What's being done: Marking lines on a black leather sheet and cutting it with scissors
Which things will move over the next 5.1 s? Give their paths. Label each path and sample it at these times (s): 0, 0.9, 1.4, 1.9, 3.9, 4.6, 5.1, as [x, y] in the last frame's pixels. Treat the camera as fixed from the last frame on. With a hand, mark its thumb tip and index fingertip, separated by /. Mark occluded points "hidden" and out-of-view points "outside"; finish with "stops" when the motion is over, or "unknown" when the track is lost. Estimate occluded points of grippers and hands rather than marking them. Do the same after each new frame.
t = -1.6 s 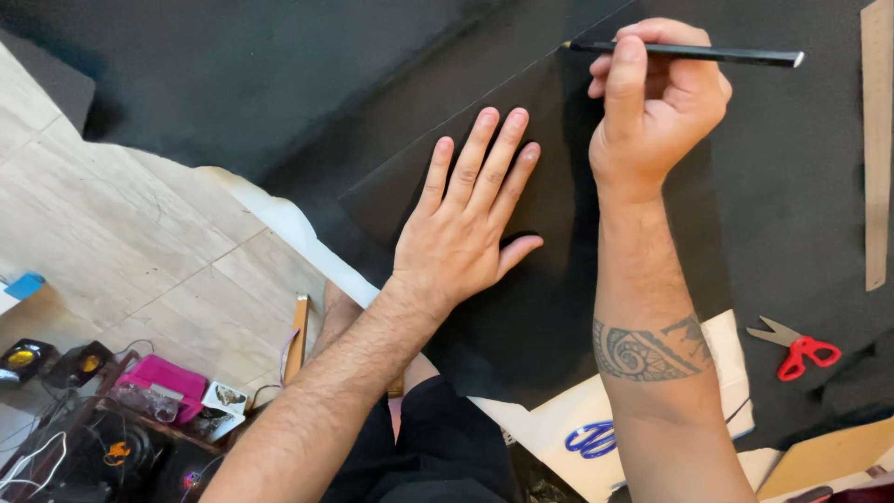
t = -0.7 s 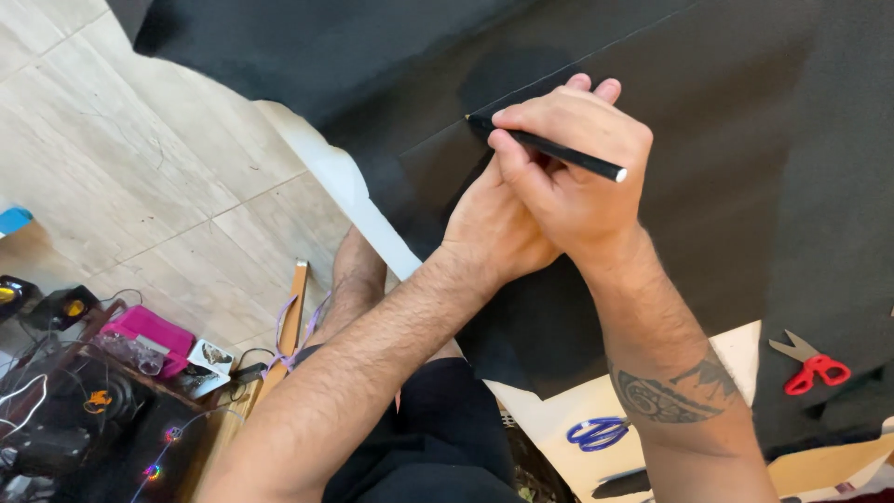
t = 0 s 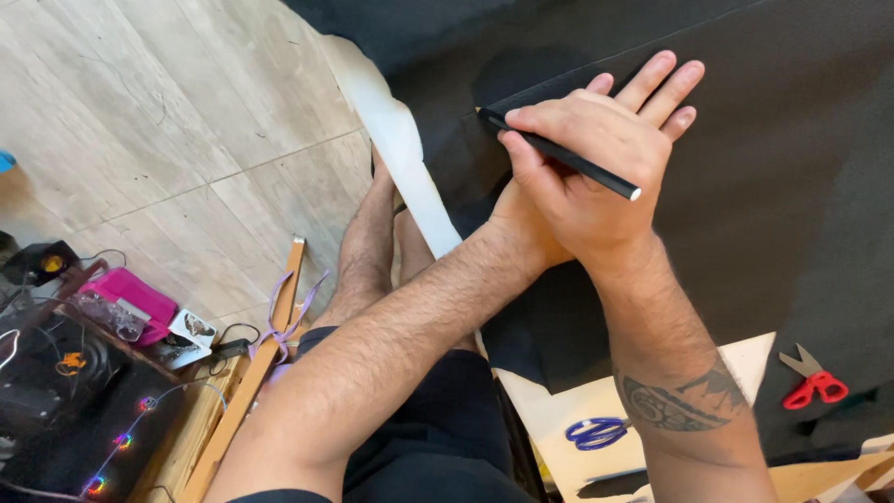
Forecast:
black pen: [559, 154] [560, 146] [723, 276] [617, 298] [509, 274] [490, 238] [506, 267]
left hand: [593, 161]/[616, 92] [628, 170]/[657, 96] [633, 226]/[689, 108] [649, 235]/[677, 119] [464, 160]/[531, 167] [456, 159]/[514, 163] [455, 152]/[507, 154]
right hand: [598, 101]/[541, 95] [615, 93]/[677, 54] [713, 270]/[725, 240] [582, 286]/[605, 283] [504, 236]/[497, 241] [480, 204]/[480, 204] [504, 233]/[497, 233]

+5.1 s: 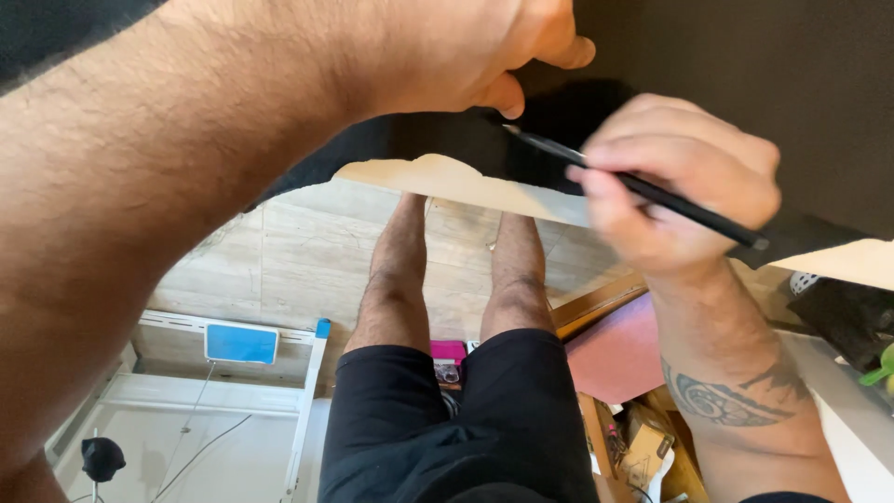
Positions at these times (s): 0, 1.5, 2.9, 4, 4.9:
black pen: [636, 186] [792, 234] outside [886, 285] [773, 257]
left hand: [504, 101]/[557, 41] [587, 108]/[570, 127] [776, 166]/[726, 170] [776, 189]/[765, 178] [696, 158]/[667, 153]
right hand: [597, 156]/[595, 155] [757, 213]/[746, 200] outside/[877, 278] [880, 260]/[839, 254] [739, 216]/[740, 220]

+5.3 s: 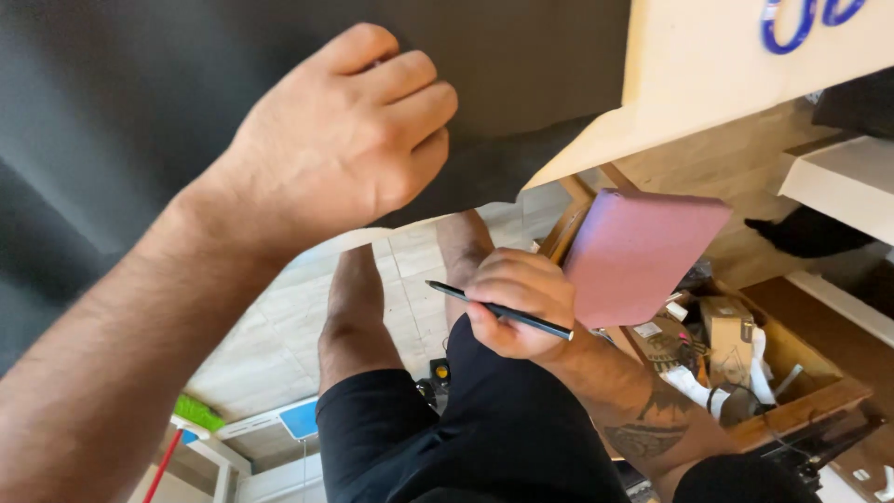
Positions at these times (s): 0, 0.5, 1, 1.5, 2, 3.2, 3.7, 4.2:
black pen: [500, 310] [660, 223] [730, 125] [721, 125] [708, 123] [702, 116] [703, 116] [688, 146]
left hand: [434, 112]/[403, 150] [544, 113]/[596, 90] [608, 83]/[618, 72] [596, 80]/[584, 62] [578, 83]/[574, 75] [575, 82]/[576, 76] [577, 77]/[579, 71] [588, 86]/[576, 80]
right hand: [467, 299]/[470, 289] [636, 210]/[623, 201] [716, 114]/[692, 114] [708, 113]/[686, 115] [693, 109]/[675, 113] [683, 102]/[669, 107] [669, 98]/[664, 102] [666, 130]/[646, 129]

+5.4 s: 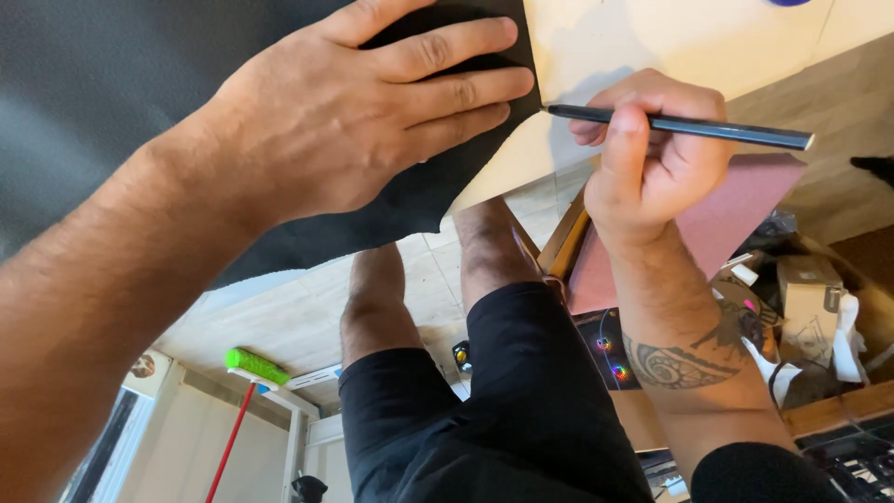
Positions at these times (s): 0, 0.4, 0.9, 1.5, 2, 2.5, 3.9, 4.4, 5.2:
black pen: [677, 126] [635, 141] [520, 198] [376, 259] [259, 291] [267, 487] outside stops
blue-handled scissors: [789, 3] [789, 3] [789, 3] [789, 3] [789, 3] [789, 3] outside outside outside
left hand: [434, 148]/[505, 107] [454, 144]/[510, 107] [441, 129]/[402, 135] [313, 166]/[277, 189] [207, 194]/[182, 202] [58, 265]/[40, 234] unknown
right hand: [634, 108]/[635, 106] [584, 119]/[593, 117] [463, 179]/[479, 164] [333, 235]/[354, 215] [233, 267]/[254, 250] [251, 483]/[279, 438] outside outside outside

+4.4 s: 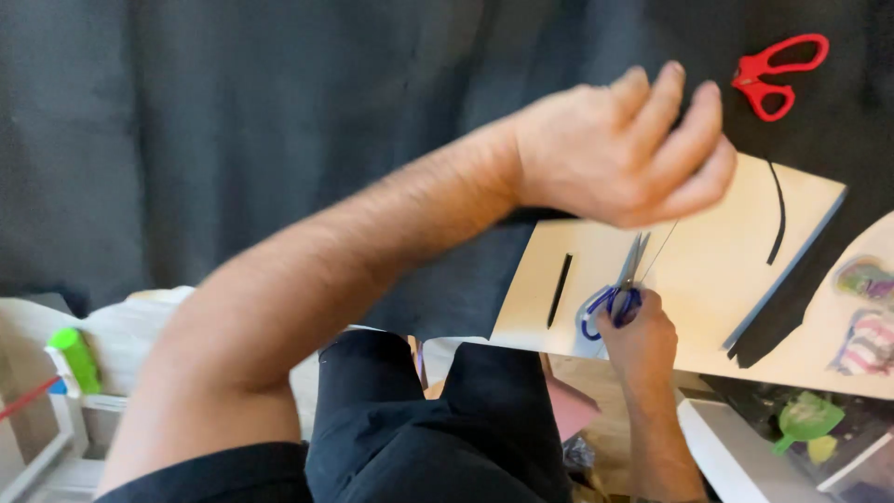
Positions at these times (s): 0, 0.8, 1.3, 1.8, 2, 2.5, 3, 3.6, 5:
blue-handled scissors: [624, 286] [680, 388] [588, 376] [546, 349] [538, 346] [539, 346] [545, 342] stops
black leather template piece: [650, 49] [795, 165] stops
large black leather sheet: [321, 119] [321, 119] [321, 119] [321, 119] [494, 243] stops
left hand: [722, 158]/[726, 129] [725, 308]/[723, 300] [472, 327]/[489, 324] [486, 327]/[488, 325] [483, 328]/[487, 326] [481, 328]/[489, 327] [482, 328]/[488, 325] [480, 328]/[490, 330] [484, 326]/[493, 333]
right hand: [603, 315]/[639, 296] [681, 402]/[670, 359] [592, 402]/[583, 360] [539, 377]/[540, 345] [530, 376]/[535, 350] [527, 378]/[537, 356] [530, 367]/[537, 344] [529, 364]/[539, 346] [528, 353]/[538, 344]

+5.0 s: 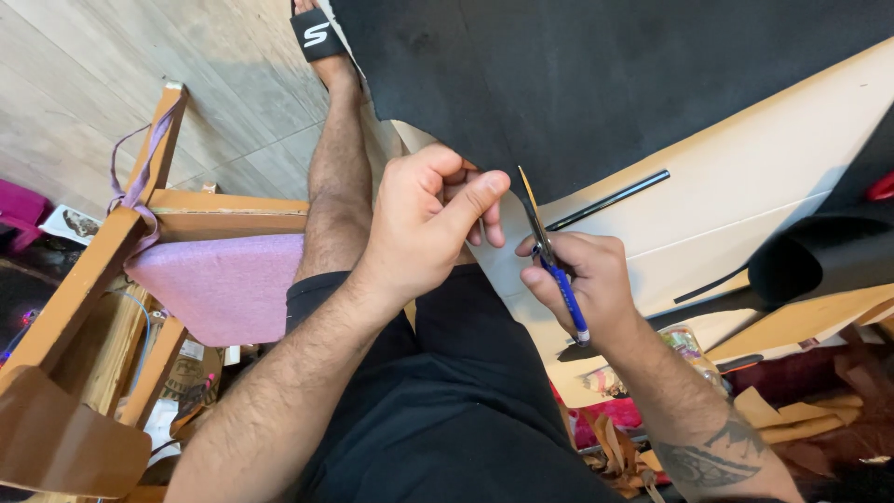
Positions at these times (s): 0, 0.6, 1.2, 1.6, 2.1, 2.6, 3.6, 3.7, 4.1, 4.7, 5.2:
blue-handled scissors: [549, 253] [547, 244] [548, 243] [543, 237] [544, 224] [544, 222] [544, 219] [543, 218] [543, 220] [542, 214] [538, 204]
large black leather sheet: [587, 70] [579, 74] [579, 78] [584, 65] [584, 63] [576, 60] [572, 59] [570, 57] [572, 59] [581, 44] [581, 29]
left hand: [493, 178]/[500, 200] [502, 178]/[500, 214] [502, 174]/[499, 217] [487, 158]/[491, 197] [486, 164]/[489, 202] [490, 160]/[485, 210] [490, 159]/[478, 222] [491, 162]/[479, 222] [492, 163]/[479, 224] [493, 162]/[477, 226] [493, 163]/[472, 226]
right hand: [519, 265]/[519, 257] [516, 255]/[522, 250] [515, 249]/[519, 251] [515, 247]/[520, 253] [506, 235]/[527, 254] [511, 238]/[530, 278] [506, 225]/[523, 251] [506, 227]/[524, 250] [502, 213]/[522, 245] [502, 206]/[526, 248] [506, 206]/[536, 251]

